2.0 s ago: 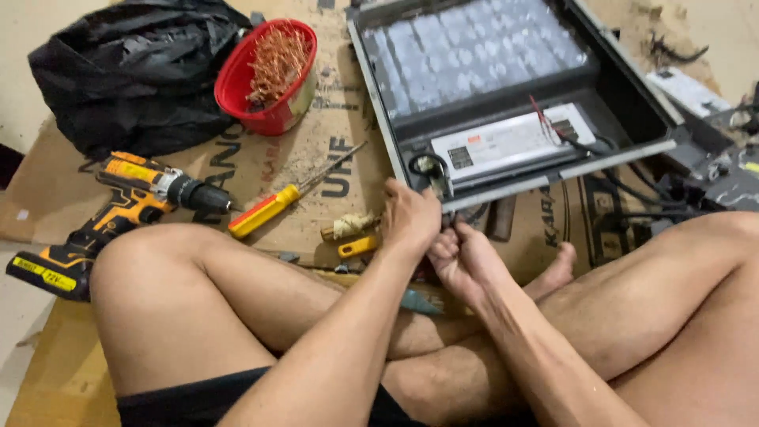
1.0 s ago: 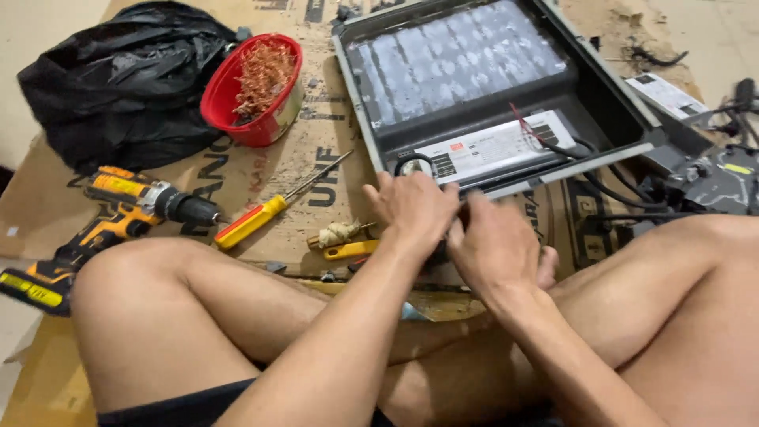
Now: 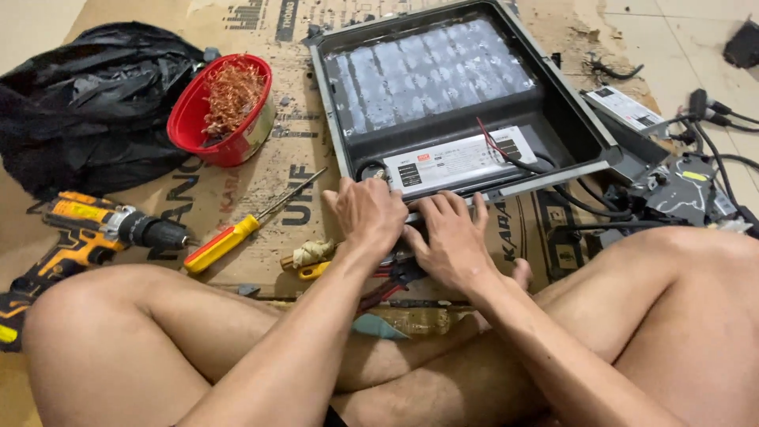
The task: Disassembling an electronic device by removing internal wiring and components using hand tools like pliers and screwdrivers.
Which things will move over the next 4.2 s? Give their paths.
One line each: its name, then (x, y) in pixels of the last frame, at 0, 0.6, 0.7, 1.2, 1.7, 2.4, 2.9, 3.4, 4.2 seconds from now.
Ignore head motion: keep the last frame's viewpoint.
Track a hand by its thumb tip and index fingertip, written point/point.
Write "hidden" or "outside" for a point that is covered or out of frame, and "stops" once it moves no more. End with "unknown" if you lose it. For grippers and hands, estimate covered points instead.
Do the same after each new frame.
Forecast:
gray metal floodlight housing: (451, 107) (459, 110) (465, 105) (469, 110) (432, 123) (465, 129) stops
yellow and red screwdriver: (249, 224) (249, 224) (249, 224) (249, 224) (249, 224) (249, 224) (260, 195) (294, 217) (354, 256)
silver LED driver with cables: (460, 163) (460, 163) (460, 163) (460, 163) (429, 180) (453, 191) (452, 190) (451, 200) (454, 190)
left hand: (398, 193)/(389, 204) (375, 184)/(345, 179) (386, 201)/(360, 201) (405, 235)/(379, 222) (352, 226)/(325, 212) (328, 268)/(307, 244) (274, 211)/(261, 211) (365, 227)/(343, 233) (354, 264)/(348, 260)
right hand: (408, 231)/(415, 212) (402, 187)/(417, 182) (397, 178)/(415, 180) (403, 132)/(409, 125) (409, 220)/(404, 172) (421, 208)/(421, 162) (416, 207)/(420, 161) (413, 214)/(417, 177) (417, 208)/(423, 171)

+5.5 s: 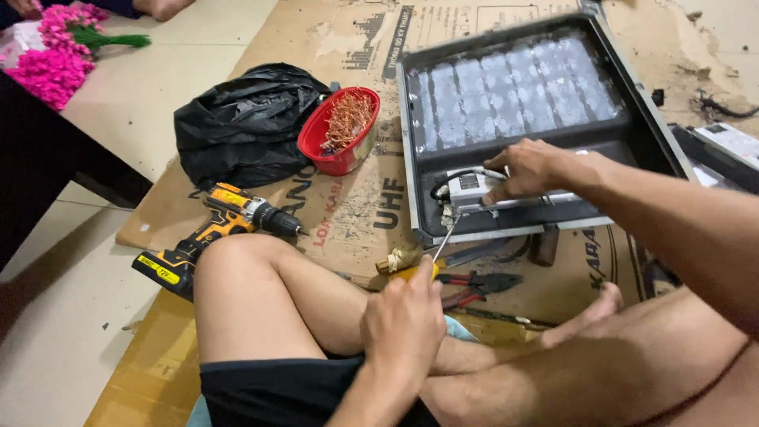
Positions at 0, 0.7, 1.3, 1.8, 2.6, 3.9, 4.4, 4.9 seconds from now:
gray metal floodlight housing: (534, 125) (528, 129) (521, 132) (532, 131) (508, 130) (518, 156) (512, 157) (524, 151)
yellow and red screwdriver: (431, 268) (445, 242) (449, 235) (429, 245) (417, 233) hidden (506, 258) (510, 255)
silver LED driver with cables: (517, 184) (524, 184) (520, 178) (535, 179) (515, 175) (492, 199) (483, 204) (492, 198)
left hand: (431, 286)/(424, 259) (450, 262)/(437, 246) (451, 257)/(443, 244) (434, 263)/(429, 242) (420, 243)/(415, 246) (467, 235)/(453, 232) (504, 280)/(488, 252) (505, 280)/(497, 247)
right hand: (485, 205)/(485, 162) (511, 214)/(497, 173) (514, 209)/(493, 170) (521, 213)/(499, 172) (534, 207)/(513, 149) (556, 242)/(554, 203) (559, 241)/(557, 211) (566, 237)/(563, 209)

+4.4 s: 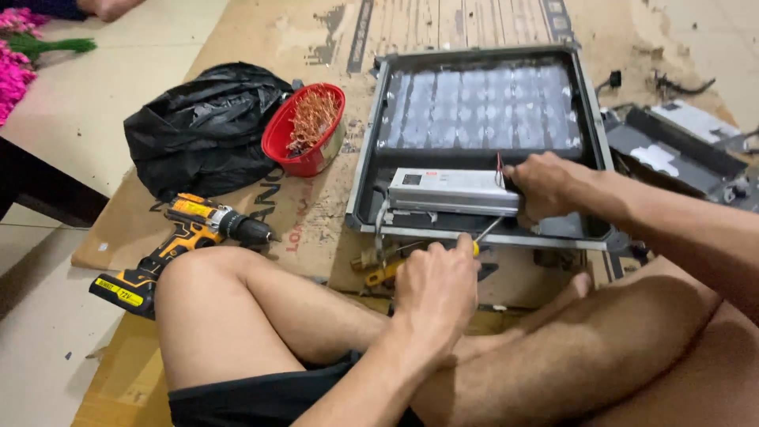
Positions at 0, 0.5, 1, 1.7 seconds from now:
gray metal floodlight housing: (480, 145) (492, 139) (476, 135) (488, 14)
yellow and red screwdriver: (474, 247) (479, 244) (294, 180) (358, 205)
left hand: (474, 268)/(459, 240) (475, 267)/(467, 236) (297, 194)/(293, 187) (376, 222)/(353, 209)
right hand: (527, 226)/(525, 196) (533, 222)/(530, 195) (461, 239)/(469, 215) outside/(530, 5)

